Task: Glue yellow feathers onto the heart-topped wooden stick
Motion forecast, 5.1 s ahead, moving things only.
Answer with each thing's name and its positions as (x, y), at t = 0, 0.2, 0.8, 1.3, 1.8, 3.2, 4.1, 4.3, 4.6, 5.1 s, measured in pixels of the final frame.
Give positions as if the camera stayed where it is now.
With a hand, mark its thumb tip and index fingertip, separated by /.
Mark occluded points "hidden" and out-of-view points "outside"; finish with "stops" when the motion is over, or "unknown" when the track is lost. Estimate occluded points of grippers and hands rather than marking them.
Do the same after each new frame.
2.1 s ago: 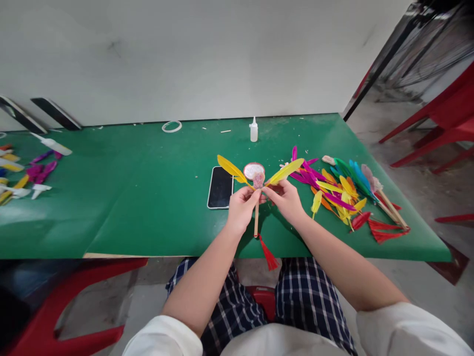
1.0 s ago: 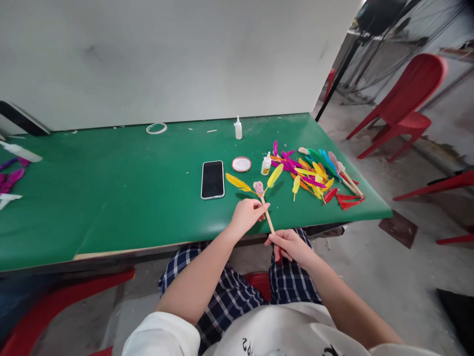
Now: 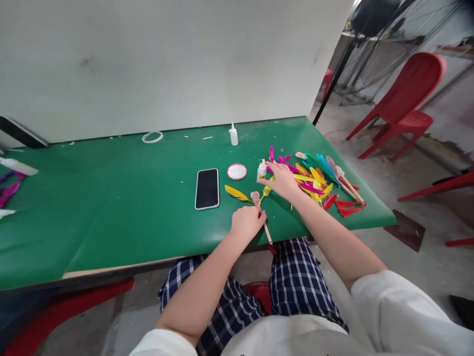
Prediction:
glue bottle with yellow label: (261, 172) (261, 171) (334, 185) (320, 188) (343, 185) (281, 162) (276, 161) (277, 161) (303, 159) (324, 190)
right hand: (260, 180)/(266, 164) (256, 178)/(261, 169) (323, 184)/(328, 186) (315, 190)/(318, 190) (326, 184)/(331, 187) (282, 164)/(282, 164) (275, 164)/(277, 163) (276, 164)/(278, 164) (293, 164)/(297, 164) (313, 197)/(325, 197)

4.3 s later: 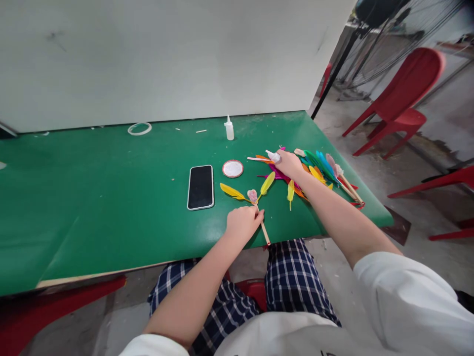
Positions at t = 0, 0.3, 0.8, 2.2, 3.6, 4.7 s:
glue bottle with yellow label: (276, 157) (303, 156) (323, 190) (342, 193) (343, 193) (314, 183)
left hand: (262, 211)/(254, 219) (260, 212)/(254, 218) (261, 211)/(253, 220) (211, 202)/(197, 193) (213, 198)/(193, 181) (236, 185)/(238, 178)
right hand: (274, 161)/(276, 160) (292, 162)/(297, 161) (312, 196)/(324, 196) (327, 190)/(333, 195) (327, 190)/(332, 195) (307, 192)/(315, 187)

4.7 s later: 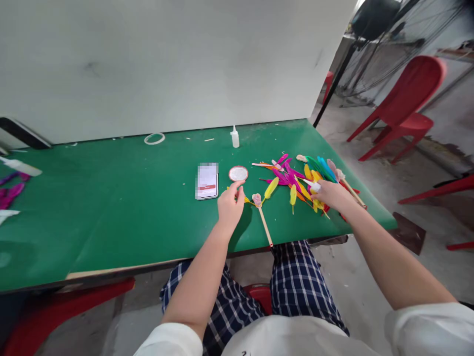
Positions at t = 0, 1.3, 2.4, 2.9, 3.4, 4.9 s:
glue bottle with yellow label: (315, 187) (337, 177) (364, 184) (369, 186) (362, 188) (345, 199)
pale yellow feather: (293, 195) hidden hidden (293, 220) (299, 221) (299, 221)
slim yellow feather: hidden hidden (361, 177) (373, 175) (364, 168) (373, 183)
left hand: (241, 189)/(243, 182) (306, 216)/(305, 196) (300, 194)/(308, 188) (323, 191)/(322, 193) (322, 190)/(323, 191) (310, 203)/(314, 191)
right hand: (310, 196)/(317, 191) (324, 181)/(332, 181) (346, 179)/(353, 182) (350, 179)/(359, 185) (339, 187)/(348, 188) (329, 198)/(331, 197)

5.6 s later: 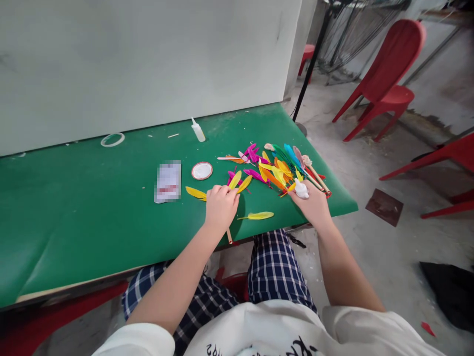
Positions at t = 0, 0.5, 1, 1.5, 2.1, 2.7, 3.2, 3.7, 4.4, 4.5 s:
glue bottle with yellow label: (301, 190) (281, 183) (288, 205) (311, 202) (285, 173) (299, 171) (283, 173) (286, 168) (297, 160) (300, 159)
pale yellow feather: (259, 216) (259, 216) (259, 216) (264, 215) (260, 193) (261, 199) stops
broad yellow feather: hidden hidden hidden hidden hidden (284, 168) (246, 178) (212, 178) (205, 178) (201, 176)
left hand: (239, 196)/(238, 192) (242, 194)/(240, 197) (253, 212)/(250, 210) (255, 215)/(253, 216) (262, 204)/(265, 201) (266, 192)/(267, 184) (251, 191)/(247, 189) (216, 191)/(215, 187) (211, 192)/(209, 181) (207, 190)/(204, 181)
right hand: (290, 193)/(295, 193) (278, 186)/(279, 184) (278, 206)/(283, 205) (294, 198)/(301, 201) (282, 181)/(285, 178) (282, 176)/(290, 175) (279, 178)/(284, 175) (282, 179)/(284, 173) (288, 172)/(291, 164) (290, 172)/(294, 164)

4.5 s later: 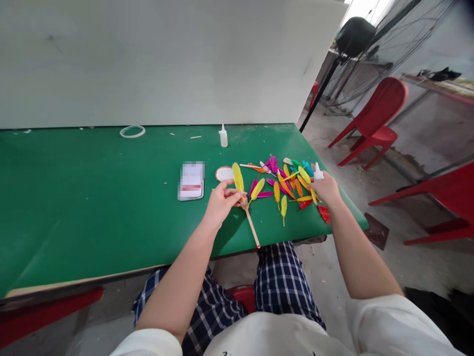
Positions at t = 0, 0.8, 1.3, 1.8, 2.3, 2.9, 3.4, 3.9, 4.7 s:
glue bottle with yellow label: (318, 175) (312, 173) (257, 178) (257, 180) (265, 176) (272, 170) (269, 169) (270, 172) (260, 181)
broad yellow feather: (238, 178) (226, 178) (231, 181) (231, 183) (220, 184) (224, 186) (227, 188) (219, 193) (248, 212)
yellow feather: (304, 175) (294, 171) (242, 179) (243, 180) (257, 176) (266, 169) (264, 168) hidden hidden
left hand: (244, 192)/(238, 183) (233, 188)/(228, 182) (237, 190)/(234, 188) (239, 191)/(236, 189) (222, 183)/(222, 188) (226, 185)/(227, 188) (231, 188)/(230, 189) (225, 189)/(224, 188) (246, 207)/(256, 199)
right hand: (309, 185)/(312, 179) (293, 178)/(301, 176) (241, 186)/(249, 182) (243, 186)/(250, 183) (255, 181)/(261, 180) (265, 174)/(269, 174) (263, 174)/(267, 172) (262, 179)/(261, 166) (260, 187)/(260, 174)

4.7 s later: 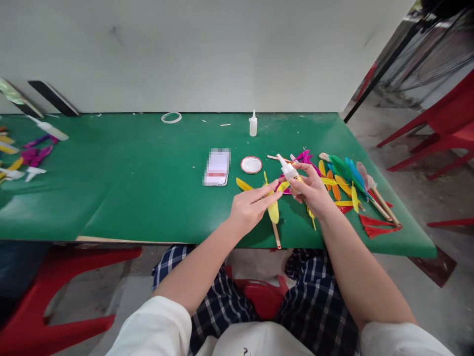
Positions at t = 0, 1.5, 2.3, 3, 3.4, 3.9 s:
glue bottle with yellow label: (291, 174) (313, 185) (308, 183) (306, 172) (308, 173) (309, 184)
left hand: (271, 201)/(284, 195) (276, 221)/(277, 188) (274, 221)/(276, 185) (274, 220)/(274, 184) (273, 219)/(275, 183) (276, 220)/(279, 185)
right hand: (291, 181)/(292, 166) (324, 181)/(313, 183) (316, 180)/(309, 182) (321, 162)/(311, 164) (306, 173)/(306, 159) (320, 165)/(305, 179)

